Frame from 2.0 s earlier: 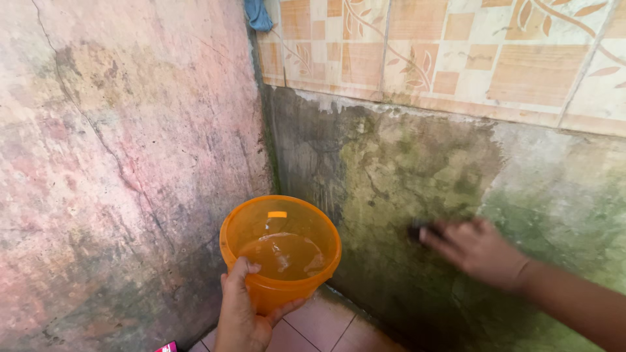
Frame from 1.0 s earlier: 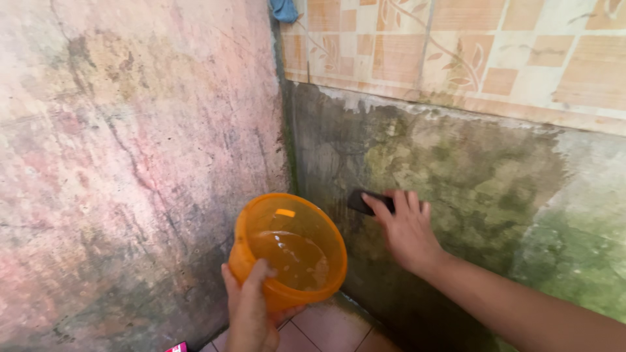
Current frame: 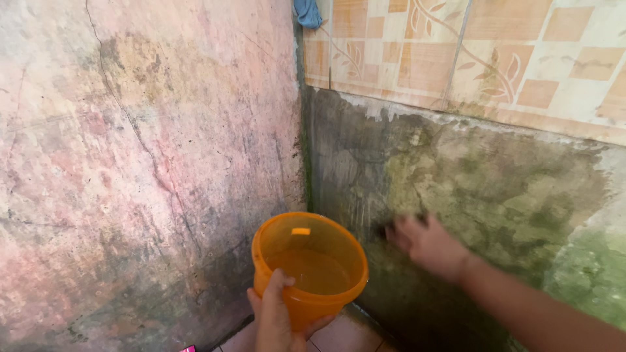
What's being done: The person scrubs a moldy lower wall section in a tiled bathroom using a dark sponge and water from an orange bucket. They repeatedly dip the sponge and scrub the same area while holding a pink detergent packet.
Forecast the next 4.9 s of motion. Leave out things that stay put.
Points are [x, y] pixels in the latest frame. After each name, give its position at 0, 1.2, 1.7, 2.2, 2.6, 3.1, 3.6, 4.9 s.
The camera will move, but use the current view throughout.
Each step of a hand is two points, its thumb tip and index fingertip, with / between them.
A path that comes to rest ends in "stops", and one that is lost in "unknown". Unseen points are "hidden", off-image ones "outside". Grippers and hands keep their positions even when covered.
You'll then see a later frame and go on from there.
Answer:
orange plastic bucket: [310, 268] [271, 283] [284, 296] [296, 336] [304, 342] stops
dark scrubbing brush: [393, 229] [297, 269] outside stops
pink detergent packet: [189, 349] [189, 349] [189, 349] [189, 349] [189, 349] [189, 349] [189, 349] outside
left hand: [283, 267]/[270, 272] [247, 288]/[235, 297] [238, 290]/[244, 281] [91, 320]/[121, 316] [47, 331]/[87, 324] outside/[62, 323] outside outside
right hand: [434, 234]/[387, 228] [303, 260]/[307, 240] [327, 285]/[321, 287] [321, 331]/[322, 339] [330, 311]/[332, 324] [344, 186]/[329, 201] [323, 208]/[304, 225] [329, 192]/[315, 205]

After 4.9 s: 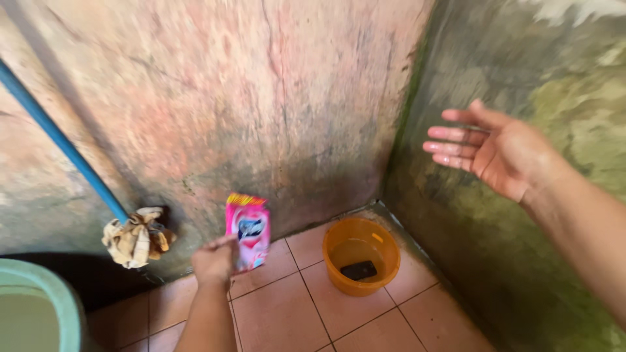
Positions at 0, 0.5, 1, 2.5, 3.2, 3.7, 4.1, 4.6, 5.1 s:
pink detergent packet: [247, 233] [371, 131] [415, 173] [413, 132] [395, 127] [433, 146] [440, 144] [465, 153] [463, 143]
left hand: [233, 241]/[236, 236] [305, 138]/[314, 121] [340, 178]/[349, 156] [377, 172]/[360, 154] [360, 167]/[351, 161] [400, 176]/[396, 169] [403, 177]/[401, 169] [421, 181]/[419, 172] [421, 174]/[421, 164]
right hand: [479, 101]/[446, 117] [514, 143]/[490, 124] [513, 171]/[499, 150] [473, 160]/[468, 152] outside outside outside outside [587, 186]/[585, 165]

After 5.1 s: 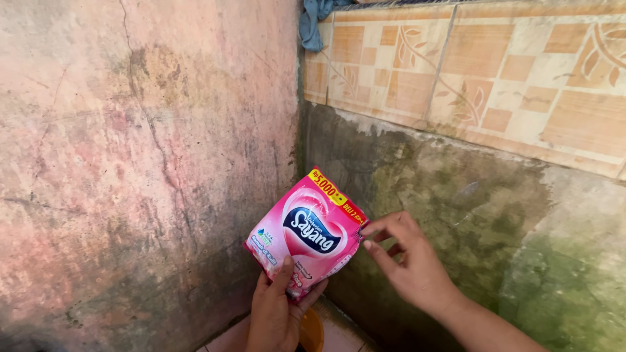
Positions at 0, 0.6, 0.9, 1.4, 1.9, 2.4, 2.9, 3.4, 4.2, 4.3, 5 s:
pink detergent packet: [307, 233] [311, 239] [301, 240] [275, 237] [266, 237] [268, 240] [272, 242] [274, 249] [262, 256] stops
left hand: [287, 259]/[290, 251] [291, 257]/[291, 250] [283, 257]/[284, 255] [262, 262]/[263, 254] [254, 262]/[254, 254] [252, 263]/[255, 257] [254, 267]/[257, 258] [255, 273]/[259, 265] [244, 277]/[248, 273] stops
right hand: [369, 248]/[366, 236] [336, 269]/[334, 260] [340, 269]/[339, 259] [414, 226]/[414, 181] [386, 237]/[391, 196] [396, 276]/[399, 235] [408, 293]/[420, 249] [324, 278]/[321, 249] [413, 305]/[402, 256] [444, 301]/[431, 252] [502, 319]/[498, 261]

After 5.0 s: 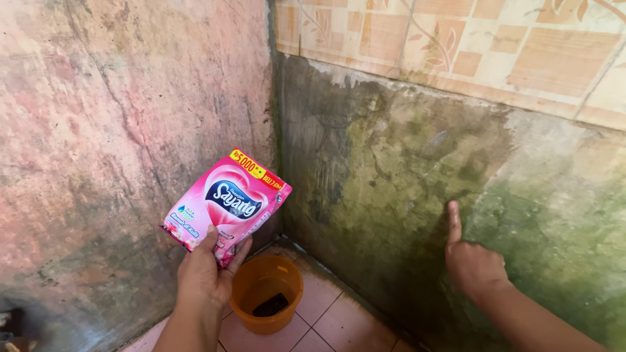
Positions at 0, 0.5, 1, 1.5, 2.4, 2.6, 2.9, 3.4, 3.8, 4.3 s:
dark scrubbing brush: [270, 305] [270, 305] [270, 305] [248, 303] [236, 257] [237, 231] [315, 190] [414, 195] [462, 119] [429, 223]
pink detergent packet: [227, 206] [214, 211] [169, 225] [138, 232] [104, 234] [104, 226] [156, 216] [229, 212] [241, 207] [246, 208]
left hand: [211, 226]/[217, 223] [192, 231]/[204, 228] [134, 252]/[153, 243] [104, 257]/[121, 246] [62, 264]/[84, 251] [60, 261]/[87, 246] [113, 249]/[140, 236] [187, 236]/[209, 228] [202, 231]/[222, 224] [208, 230]/[226, 224]
right hand: [461, 258]/[462, 205] [398, 281]/[395, 259] [281, 308]/[267, 263] [264, 315]/[255, 305] [253, 267]/[253, 251] [259, 239]/[257, 219] [344, 196]/[331, 175] [446, 210]/[410, 194] [496, 147]/[455, 116] [447, 240]/[410, 226]

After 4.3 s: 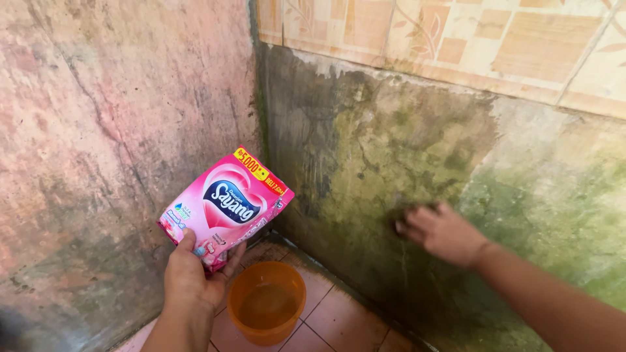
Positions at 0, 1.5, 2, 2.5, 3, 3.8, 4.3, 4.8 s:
dark scrubbing brush: [409, 217] [392, 187] [392, 215] [392, 134] [402, 96] [355, 116] [369, 64] [336, 165]
pink detergent packet: [226, 207] [224, 207] [214, 207] [215, 206] [207, 201] stops
left hand: [187, 231]/[205, 224] [182, 230]/[202, 222] [171, 229]/[190, 220] [172, 229]/[193, 221] [164, 229]/[185, 219] stops
right hand: [428, 233]/[392, 220] [422, 201]/[381, 187] [397, 232]/[370, 220] [430, 173]/[389, 139] [423, 133]/[388, 103] [377, 142]/[346, 120] [390, 107]/[357, 70] [366, 179]/[337, 169]

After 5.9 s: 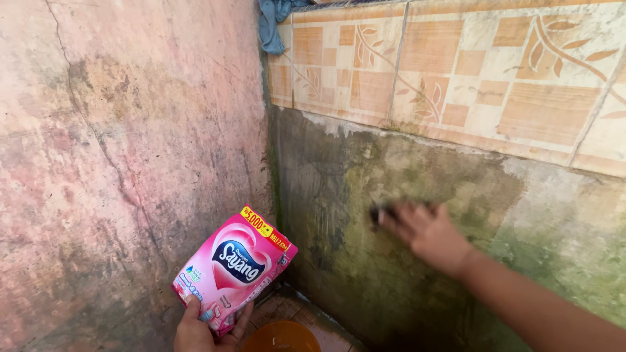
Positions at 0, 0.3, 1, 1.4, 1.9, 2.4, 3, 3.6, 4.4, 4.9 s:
dark scrubbing brush: [386, 213] [391, 223] [396, 230] [385, 221] [372, 174] [345, 218] [341, 251] [354, 269] [369, 270] [369, 210]
pink detergent packet: [235, 267] [237, 267] [235, 268] [218, 274] [177, 285] [167, 273] [171, 272] [169, 272] [186, 269] [199, 269]
left hand: [191, 296]/[212, 282] [193, 295]/[213, 282] [192, 298]/[214, 283] [180, 313]/[203, 295] [150, 325]/[168, 307] [154, 321]/[168, 302] [153, 321]/[169, 304] [145, 322]/[165, 305] [161, 317]/[179, 304] [171, 315]/[190, 303]
right hand: [426, 231]/[379, 217] [429, 234]/[379, 227] [425, 241]/[387, 229] [415, 237]/[374, 223] [390, 195]/[362, 178] [371, 229]/[341, 216] [355, 265]/[334, 255] [370, 287]/[350, 278] [392, 279]/[357, 273] [409, 227]/[364, 214]

